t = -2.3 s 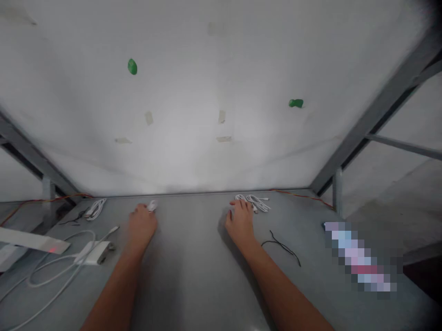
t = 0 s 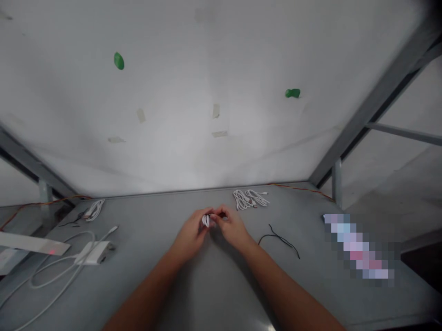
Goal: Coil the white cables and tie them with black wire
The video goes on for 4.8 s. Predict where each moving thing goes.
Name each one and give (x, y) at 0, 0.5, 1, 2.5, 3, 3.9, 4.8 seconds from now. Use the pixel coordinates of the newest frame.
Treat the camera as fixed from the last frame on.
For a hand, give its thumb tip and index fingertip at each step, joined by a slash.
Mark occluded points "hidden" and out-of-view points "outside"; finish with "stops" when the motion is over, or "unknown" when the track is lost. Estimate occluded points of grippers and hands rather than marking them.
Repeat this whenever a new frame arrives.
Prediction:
white cable: (206, 221) (203, 218) (193, 210) (197, 218) (203, 203) (200, 215) (210, 222)
black wire tie: (212, 216) (215, 216) hidden (277, 232) stops
left hand: (214, 224)/(214, 211) (205, 216)/(209, 217) (195, 207)/(197, 205) (102, 204)/(111, 205) (201, 214)/(206, 214) unknown
right hand: (212, 215)/(213, 218) (221, 216)/(218, 217) (260, 216)/(248, 211) (300, 185)/(299, 190) (214, 215)/(214, 215) (233, 211)/(239, 209) (213, 208)/(209, 215)

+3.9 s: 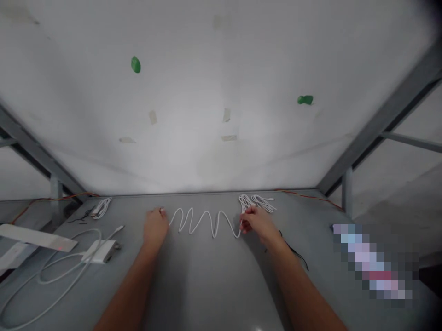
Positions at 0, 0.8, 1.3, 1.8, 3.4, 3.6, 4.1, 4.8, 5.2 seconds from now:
white cable: (205, 219) (215, 226) (216, 220) (220, 220) (213, 220) (210, 214) (209, 214) (208, 220) (204, 225)
black wire tie: (285, 240) (285, 240) (285, 240) (285, 240) (293, 228) (278, 203) (210, 225) (206, 217) (207, 220)
right hand: (238, 216)/(244, 215) (219, 212)/(215, 220) (220, 211)/(220, 218) (223, 210)/(223, 217) (292, 228)/(291, 231) (275, 202)/(276, 202) (216, 225)/(216, 232) (215, 224)/(208, 229) (214, 223)/(210, 230)

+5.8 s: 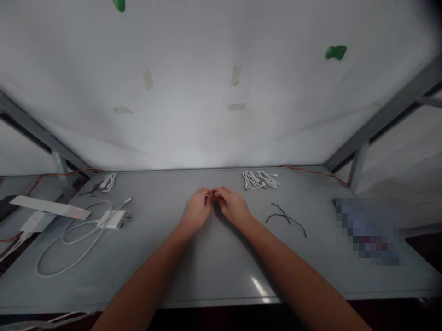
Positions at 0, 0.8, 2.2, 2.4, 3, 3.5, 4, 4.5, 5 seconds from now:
white cable: (211, 196) (214, 195) (219, 197) (219, 196) (214, 193) (221, 197) (211, 193) stops
left hand: (210, 195)/(215, 198) (215, 197)/(219, 194) (221, 199)/(219, 195) (220, 199)/(221, 194) (212, 189)/(218, 209) (221, 197)/(218, 206) (208, 194)/(210, 193) (200, 194)/(197, 183) (200, 194)/(197, 184)
right hand: (219, 199)/(213, 202) (220, 193)/(220, 195) (219, 198)/(219, 203) (219, 197)/(223, 203) (222, 201)/(219, 204) (218, 196)/(223, 203) (224, 193)/(219, 189) (222, 194)/(221, 183) (220, 196)/(219, 185)

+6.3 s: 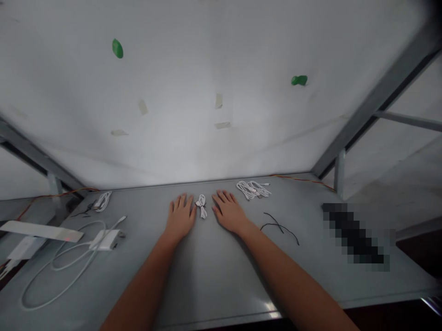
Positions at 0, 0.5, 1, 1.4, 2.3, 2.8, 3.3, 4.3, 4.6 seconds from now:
white cable: (202, 205) (201, 201) (145, 204) stops
white cable: (246, 189) (245, 187) (206, 203) (208, 207) (202, 210) (209, 203) (210, 200) (207, 200) (215, 211)
left hand: (194, 207)/(192, 197) (207, 216)/(217, 210) (166, 202)/(170, 197) (206, 204)/(206, 203) (123, 197)/(118, 196) (196, 201)/(198, 199) (205, 206)/(209, 205) (163, 197)/(162, 198) (201, 208)/(202, 212)
right hand: (214, 207)/(213, 196) (230, 200)/(236, 189) (223, 206)/(216, 199) (216, 206)/(215, 205) (301, 176)/(303, 183) (227, 197)/(226, 198) (218, 206)/(215, 205) (247, 191)/(251, 193) (225, 209)/(230, 205)

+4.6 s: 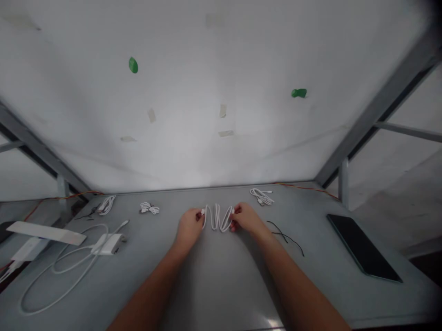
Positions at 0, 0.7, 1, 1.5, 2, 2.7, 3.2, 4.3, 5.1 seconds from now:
white cable: (218, 218) (218, 215) (215, 216) (212, 211) (207, 209) (221, 216) (220, 213) (211, 214) (210, 218)
black wire tie: (279, 230) (279, 230) (279, 230) (275, 220) (272, 212) (218, 208) (216, 204) (206, 212) (209, 216)
left hand: (203, 214)/(204, 219) (214, 210)/(217, 207) (213, 209)/(216, 208) (208, 206)/(210, 216) (206, 208)/(207, 207) (218, 211)/(221, 210) (216, 211)/(220, 210) (207, 212)/(211, 214) (207, 222)/(214, 223)
right hand: (227, 217)/(232, 212) (222, 204)/(218, 209) (218, 205)/(221, 210) (261, 213)/(259, 211) (273, 212)/(271, 212) (219, 215)/(218, 208) (220, 213)/(222, 205) (216, 220)/(212, 222) (216, 220)/(210, 222)

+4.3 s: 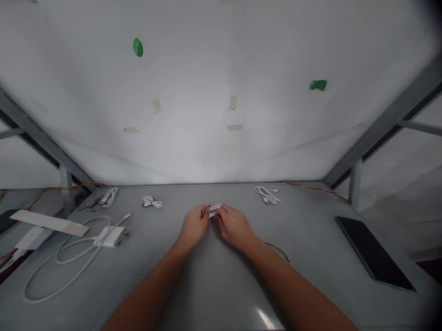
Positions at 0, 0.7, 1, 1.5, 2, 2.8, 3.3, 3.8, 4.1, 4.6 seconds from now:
white cable: (215, 211) (214, 215) (213, 216) (214, 217) (221, 208) (218, 208) (211, 201) (212, 206) stops
black wire tie: (210, 209) (213, 213) (215, 213) (214, 214) (222, 213) (218, 210) (214, 209) stops
left hand: (210, 208)/(214, 211) (211, 219)/(218, 220) (211, 218)/(218, 217) (210, 217)/(215, 219) (217, 214)/(223, 209) (214, 215)/(221, 210) (208, 208)/(212, 200) (203, 206)/(207, 200) (197, 208)/(197, 197) (197, 207)/(197, 197)
right hand: (220, 217)/(216, 218) (220, 217)/(213, 218) (221, 214)/(216, 216) (222, 218)/(214, 219) (221, 209)/(222, 210) (221, 212)/(222, 216) (216, 212)/(214, 218) (228, 206)/(225, 196) (224, 207)/(223, 195) (223, 207)/(223, 196)

